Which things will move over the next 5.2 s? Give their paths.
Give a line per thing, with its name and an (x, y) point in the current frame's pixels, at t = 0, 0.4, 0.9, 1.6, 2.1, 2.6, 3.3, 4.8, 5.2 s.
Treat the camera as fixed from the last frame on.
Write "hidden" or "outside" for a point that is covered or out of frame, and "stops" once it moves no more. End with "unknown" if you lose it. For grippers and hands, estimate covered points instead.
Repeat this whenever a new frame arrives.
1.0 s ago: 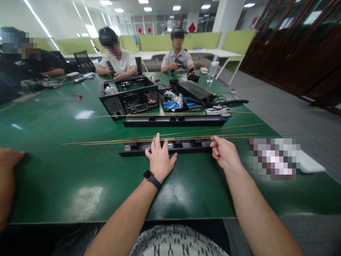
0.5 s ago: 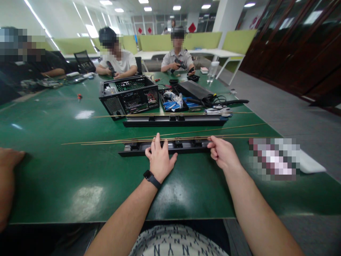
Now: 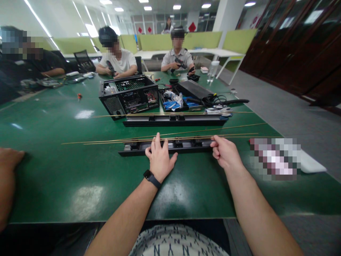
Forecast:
long thin brass rod: (182, 139) (182, 139) (183, 139) (184, 139) (185, 139) (185, 139) (187, 139) (189, 139) (190, 139)

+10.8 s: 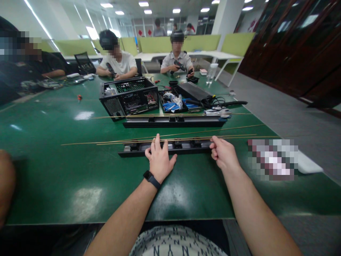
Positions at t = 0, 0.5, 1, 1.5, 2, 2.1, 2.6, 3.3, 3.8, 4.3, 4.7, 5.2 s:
long thin brass rod: (196, 139) (195, 139) (198, 139) (197, 139) (199, 139) (199, 139) (200, 139) (202, 139) (202, 139) (203, 139) stops

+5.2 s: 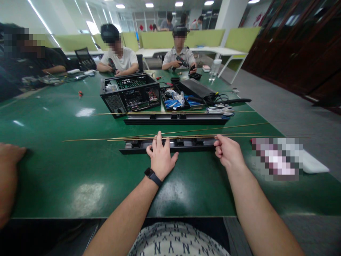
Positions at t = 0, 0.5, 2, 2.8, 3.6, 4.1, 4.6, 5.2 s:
long thin brass rod: (208, 137) (208, 137) (212, 137) (213, 137) (214, 137) (216, 137) stops

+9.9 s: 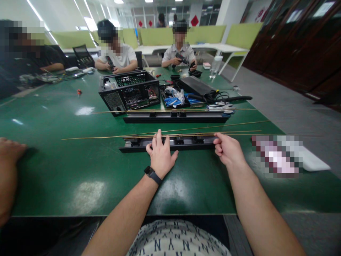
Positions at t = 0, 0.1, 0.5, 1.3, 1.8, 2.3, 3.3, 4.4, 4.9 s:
long thin brass rod: (224, 135) (224, 135) (226, 135) (227, 135) (228, 135) (229, 135) (229, 134) (231, 135) (232, 135)

